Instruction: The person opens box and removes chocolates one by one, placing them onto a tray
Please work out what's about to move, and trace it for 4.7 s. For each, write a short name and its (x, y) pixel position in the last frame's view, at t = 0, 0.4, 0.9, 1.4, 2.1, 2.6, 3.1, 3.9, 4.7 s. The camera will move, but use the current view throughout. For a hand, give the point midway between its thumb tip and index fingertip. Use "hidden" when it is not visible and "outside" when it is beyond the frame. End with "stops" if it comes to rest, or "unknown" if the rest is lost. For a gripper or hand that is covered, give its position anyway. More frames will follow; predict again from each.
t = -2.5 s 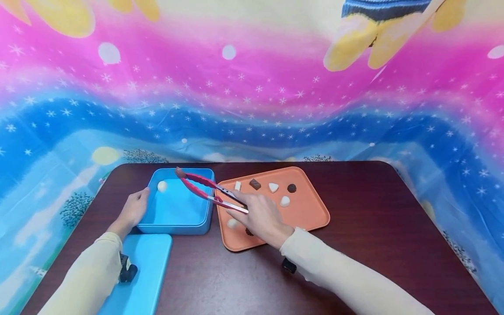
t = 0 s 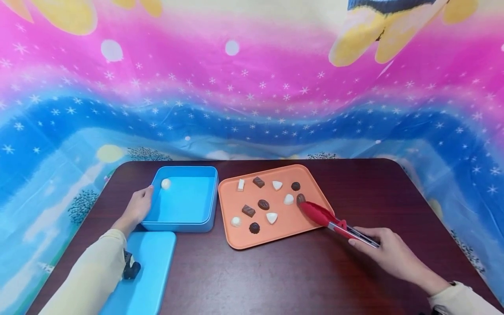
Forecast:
red and steel tongs: (346, 227) (348, 228) (352, 224) (345, 218) (324, 214) (303, 209) (287, 206) (257, 205) (233, 200)
right hand: (353, 236) (356, 235) (361, 230) (351, 222) (328, 217) (310, 212) (292, 208) (264, 207) (238, 203)

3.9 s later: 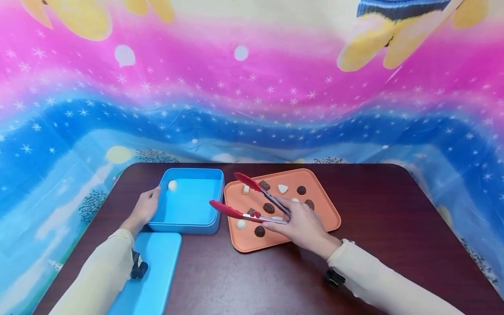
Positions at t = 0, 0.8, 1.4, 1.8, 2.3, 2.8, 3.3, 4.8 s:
red and steel tongs: (263, 208) (239, 202) (230, 200) (223, 201) (215, 198) (203, 196) (195, 191) (199, 194)
right hand: (270, 210) (244, 206) (236, 203) (228, 203) (217, 199) (206, 198) (202, 201) (204, 196)

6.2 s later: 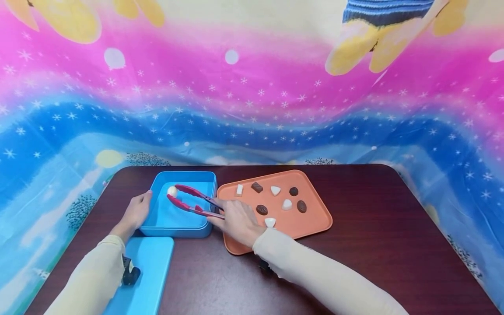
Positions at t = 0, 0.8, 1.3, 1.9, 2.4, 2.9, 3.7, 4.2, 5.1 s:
red and steel tongs: (205, 206) (208, 210) (216, 209) (229, 207) (239, 210) (247, 211) (258, 215) (265, 217) (276, 217)
white rounded chocolate: (172, 191) (173, 194) (179, 193) (191, 189) (201, 190) (210, 192) (220, 193) (226, 196) (236, 194)
right hand: (210, 209) (214, 214) (222, 212) (235, 211) (245, 218) (257, 218) (267, 221) (274, 224) (284, 222)

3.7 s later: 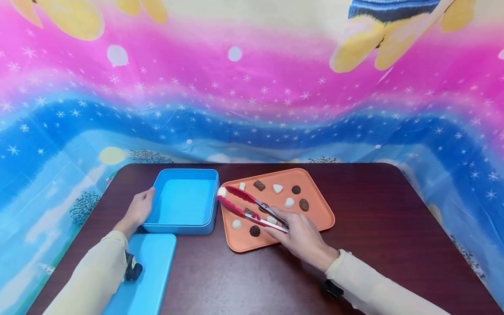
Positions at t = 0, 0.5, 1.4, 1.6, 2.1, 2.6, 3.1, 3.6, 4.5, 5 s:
red and steel tongs: (261, 214) (268, 216) (278, 216) (282, 217) (295, 216) (310, 213) (316, 207) (320, 202) (319, 197) (319, 198)
white rounded chocolate: (222, 192) (228, 194) (239, 192) (243, 193) (258, 191) (274, 188) (281, 182) (287, 177) stops
right hand: (270, 219) (277, 223) (286, 221) (290, 222) (306, 222) (319, 221) (326, 214) (329, 208) (328, 204) (329, 204)

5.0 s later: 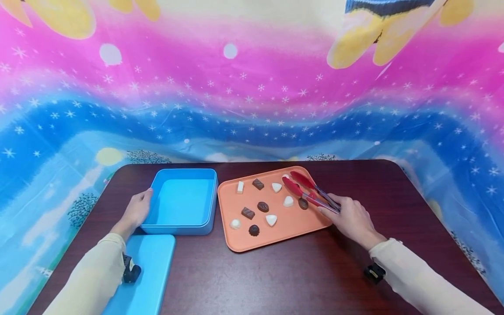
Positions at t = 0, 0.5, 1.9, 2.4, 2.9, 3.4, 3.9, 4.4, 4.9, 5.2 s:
red and steel tongs: (318, 196) (319, 197) (324, 206) (333, 207) (347, 207) (360, 206) (368, 207) stops
right hand: (328, 202) (330, 205) (329, 210) (339, 211) (354, 213) (365, 211) (370, 214) (373, 215) (371, 221) (372, 225)

